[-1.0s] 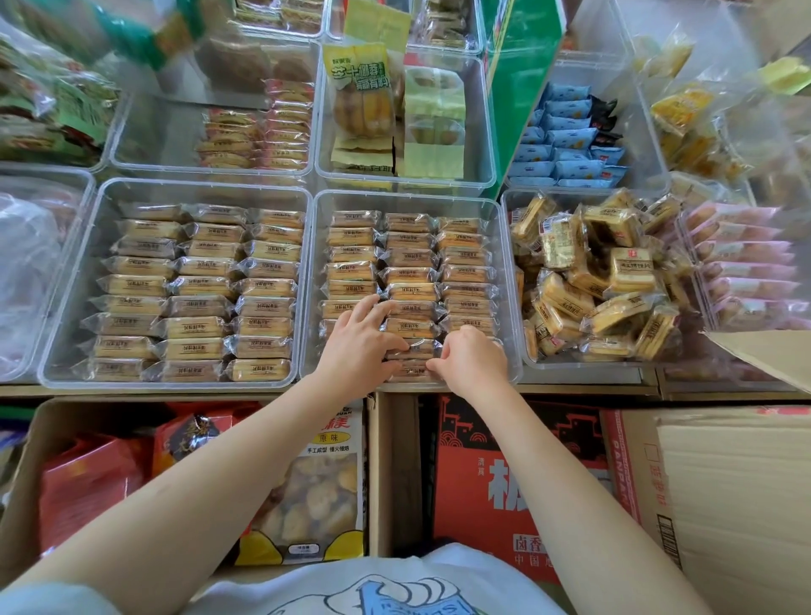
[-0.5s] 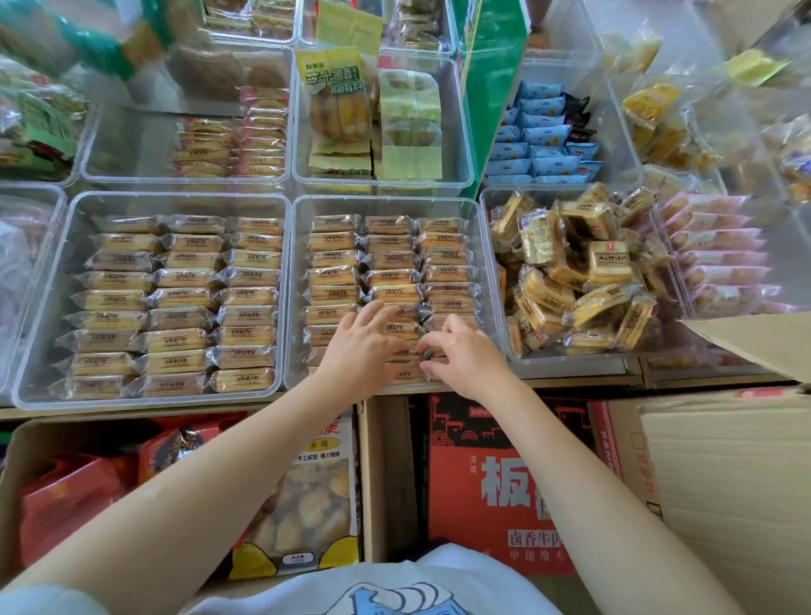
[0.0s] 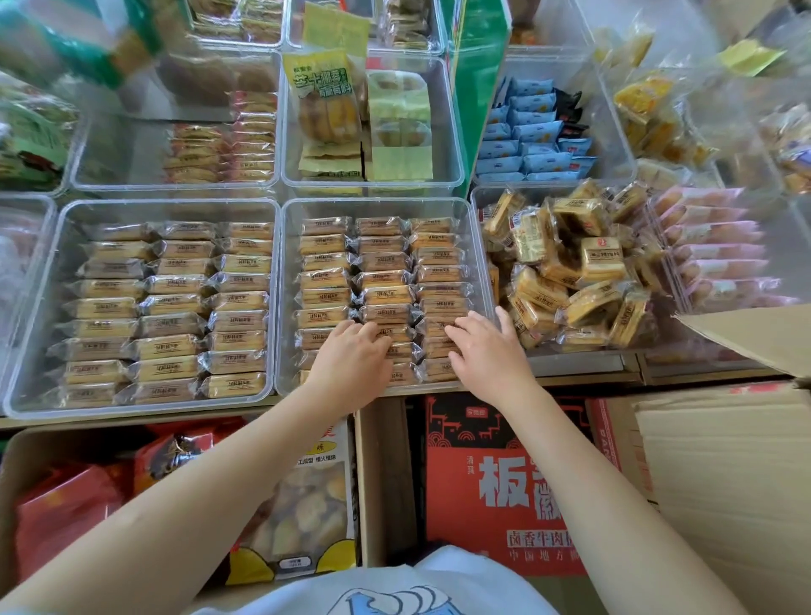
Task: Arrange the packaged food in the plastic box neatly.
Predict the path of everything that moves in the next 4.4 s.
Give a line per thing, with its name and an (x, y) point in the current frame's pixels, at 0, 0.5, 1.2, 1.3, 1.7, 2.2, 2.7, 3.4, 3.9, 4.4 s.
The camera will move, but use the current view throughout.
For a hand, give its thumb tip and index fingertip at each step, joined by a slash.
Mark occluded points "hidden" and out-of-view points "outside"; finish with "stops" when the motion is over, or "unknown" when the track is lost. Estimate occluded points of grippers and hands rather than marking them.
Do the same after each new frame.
left hand: (391, 350)/(388, 338) (404, 342)/(406, 321) (304, 346)/(299, 306) (305, 343)/(298, 302) (318, 318)/(305, 275) (317, 299)/(310, 261) (311, 293)/(307, 256) (331, 286)/(324, 253) (258, 298)/(254, 264) (193, 357)/(184, 323)
right hand: (450, 344)/(446, 320) (452, 340)/(460, 321) (332, 346)/(331, 300) (330, 347)/(329, 302) (324, 319)/(336, 273) (314, 320)/(338, 257) (338, 256)/(357, 257) (342, 253)/(348, 263) (303, 290)/(309, 252) (298, 305)/(304, 261)

